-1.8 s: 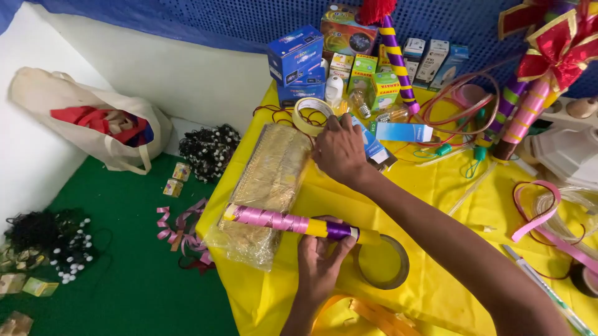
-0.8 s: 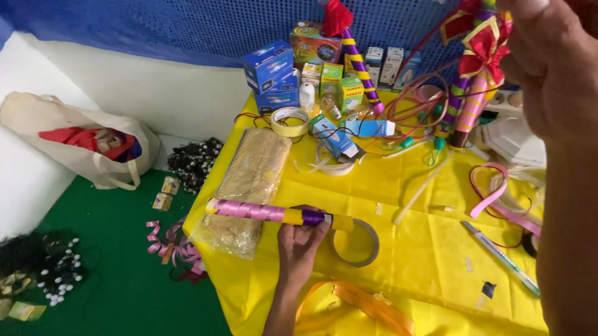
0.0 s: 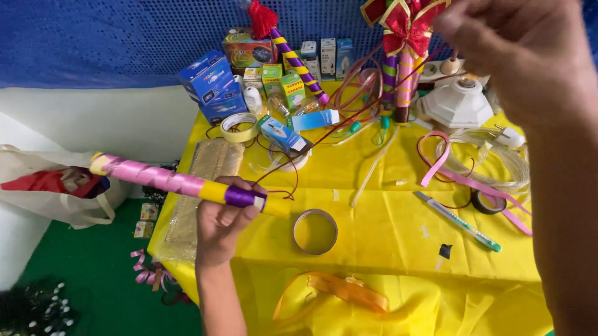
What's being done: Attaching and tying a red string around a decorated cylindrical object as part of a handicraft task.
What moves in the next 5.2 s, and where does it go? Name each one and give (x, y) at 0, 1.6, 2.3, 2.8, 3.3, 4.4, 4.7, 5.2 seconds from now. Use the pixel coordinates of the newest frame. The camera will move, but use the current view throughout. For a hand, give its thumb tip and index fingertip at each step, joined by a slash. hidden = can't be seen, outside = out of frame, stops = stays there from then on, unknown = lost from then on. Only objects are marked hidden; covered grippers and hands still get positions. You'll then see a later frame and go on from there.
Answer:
pink, yellow and purple ribbon-wrapped tube: (192, 186) (86, 155) (67, 141) (92, 151) (84, 152) (189, 129) (236, 145) (286, 159)
red string: (422, 157) (422, 157) (422, 157) (422, 157) (422, 157) (505, 159) (449, 183) (393, 219)
red string: (322, 138) (346, 167) (246, 215) (249, 196) (246, 202) (351, 213) stops
left hand: (256, 211)/(247, 191) (170, 162)/(155, 144) (168, 164)/(152, 138) (175, 168)/(157, 148) (172, 166)/(156, 148) (251, 150)/(242, 134) (298, 191)/(293, 171) (344, 214)/(340, 191)
right hand: (441, 23)/(447, 31) (518, 121)/(489, 99) (251, 153)/(251, 151) (242, 155)/(248, 157) (245, 153)/(253, 159) (498, 68)/(498, 75) (446, 125)/(451, 128) (436, 160)/(434, 156)

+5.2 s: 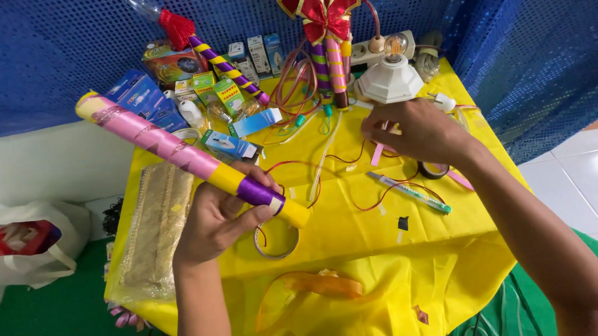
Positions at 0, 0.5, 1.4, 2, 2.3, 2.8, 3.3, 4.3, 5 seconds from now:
pink, yellow and purple ribbon-wrapped tube: (201, 165) (200, 169) (194, 168) (115, 171) (141, 169) (149, 171) (152, 171) (160, 169) (221, 181)
red string: (353, 202) (352, 202) (355, 200) (347, 199) (347, 205) (345, 208) (343, 208) (346, 209) (351, 205)
red string: (316, 196) (316, 196) (334, 182) (313, 187) (308, 191) (305, 153) (261, 181) stops
loose pink ribbon strip: (379, 152) (379, 152) (407, 132) (388, 126) (356, 147) stops
left hand: (273, 208)/(265, 186) (269, 210)/(262, 187) (264, 208)/(255, 183) (206, 206)/(194, 180) (222, 209)/(213, 181) (228, 211)/(220, 185) (231, 213)/(222, 186) (239, 210)/(231, 187) (282, 216)/(276, 195)
right hand: (368, 138)/(367, 135) (401, 129)/(397, 131) (387, 106)/(383, 103) (390, 44)/(389, 42) (361, 29)/(367, 31) (298, 70)/(295, 68) (368, 139)/(364, 147) (413, 87)/(413, 79) (316, 171)/(312, 173)

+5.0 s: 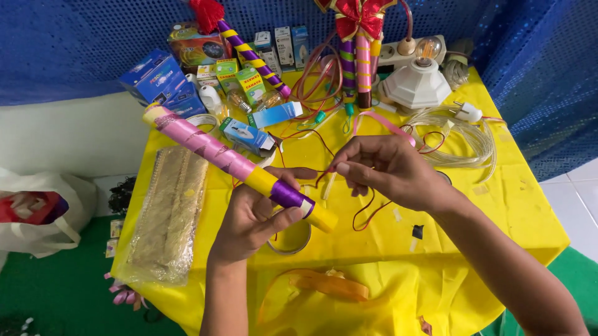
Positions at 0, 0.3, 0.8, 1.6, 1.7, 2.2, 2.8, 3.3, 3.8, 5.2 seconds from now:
pink, yellow and purple ribbon-wrapped tube: (243, 170) (274, 175) (281, 182) (283, 200) (285, 204) (286, 208) (302, 213) (299, 219) (308, 221) (313, 241)
red string: (366, 207) (366, 208) (372, 212) (360, 241) (360, 241) (358, 241) (370, 207) (364, 245) (386, 203) (381, 210)
left hand: (302, 212)/(297, 190) (334, 224)/(331, 199) (341, 228)/(336, 203) (343, 221)/(334, 208) (346, 223)/(336, 210) (346, 225)/(336, 213) (359, 230)/(350, 219) (357, 232)/(353, 231) (359, 239)/(354, 219) (343, 212)/(340, 220)
right hand: (339, 169)/(334, 170) (347, 173)/(339, 172) (353, 192)/(337, 187) (371, 214)/(355, 209) (372, 218)/(356, 215) (371, 233)/(367, 234) (375, 184)/(367, 186) (366, 237)/(358, 228) (372, 238)/(370, 233) (372, 240)/(364, 234)

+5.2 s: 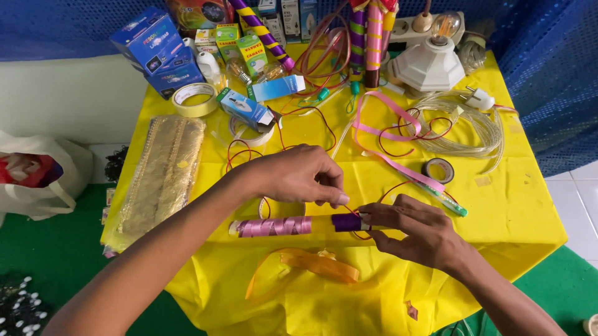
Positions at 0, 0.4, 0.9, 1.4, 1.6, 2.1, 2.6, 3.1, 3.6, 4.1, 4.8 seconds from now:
pink, yellow and purple ribbon-wrapped tube: (308, 225) (307, 221) (308, 219) (307, 218) (307, 218) (310, 229) (315, 236) (312, 234) (322, 229) (326, 236) (314, 218)
red string: (381, 198) (361, 237) (360, 195) (360, 194) (361, 194) (371, 204) (378, 205) (384, 203) (393, 206) (384, 236) (400, 202)
left hand: (342, 197)/(338, 205) (341, 193)/(335, 204) (344, 197)/(337, 206) (342, 192)/(339, 203) (341, 179)/(340, 200) (355, 188)/(348, 213) (376, 238)/(356, 249) (374, 236)/(350, 246) (379, 244)/(352, 248) (377, 247)/(360, 256) (367, 221)/(361, 228)
right hand: (369, 227)/(362, 221) (363, 224)/(362, 214) (360, 221)/(356, 213) (358, 221)/(352, 213) (357, 222)/(350, 214) (371, 231)/(363, 229) (384, 237)/(374, 235) (383, 237)/(385, 237) (404, 232)/(397, 228) (385, 225)/(389, 224) (364, 236)/(381, 249)

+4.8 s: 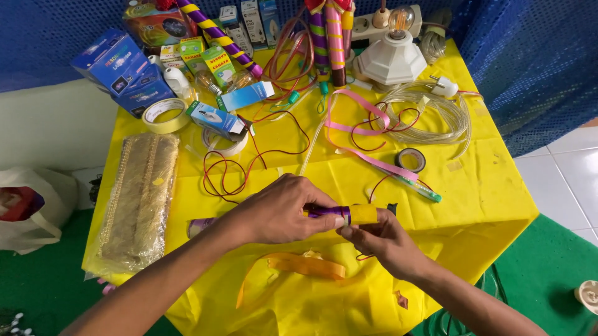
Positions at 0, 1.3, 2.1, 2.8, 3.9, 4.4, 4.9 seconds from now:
pink, yellow and purple ribbon-wrapped tube: (288, 221) (284, 244) (275, 228) (276, 234) (271, 231) (267, 222) (275, 236)
red string: (372, 196) (356, 236) (340, 218) (337, 221) (332, 218) (328, 214) (334, 221)
left hand: (338, 218)/(335, 225) (351, 254)/(332, 251) (331, 228)/(317, 228) (337, 227)/(300, 236) (322, 228)/(320, 224) (321, 210)/(304, 225) (337, 226)/(304, 239)
right hand: (344, 233)/(361, 244) (354, 230)/(356, 231) (342, 237)/(362, 242) (343, 217)/(338, 219) (341, 216)/(334, 217) (336, 233)/(337, 238) (339, 210)/(337, 217)

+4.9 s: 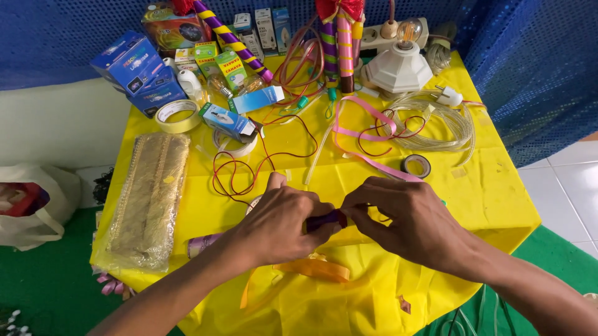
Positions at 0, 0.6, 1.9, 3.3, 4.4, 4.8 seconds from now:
pink, yellow and purple ribbon-wrapped tube: (285, 231) (284, 234) (281, 233) (277, 229) (280, 213) (293, 209)
red string: (343, 218) (344, 223) (339, 216) (334, 212) (330, 201) (343, 198)
left hand: (345, 223)/(312, 236) (339, 235)/(323, 235) (334, 230)/(313, 237) (332, 221)/(313, 229) (320, 204)/(320, 202) (335, 201)/(327, 213)
right hand: (349, 207)/(347, 213) (348, 209)/(347, 212) (344, 201)/(341, 206) (346, 204)/(342, 210) (345, 222)/(340, 220) (359, 201)/(357, 201)

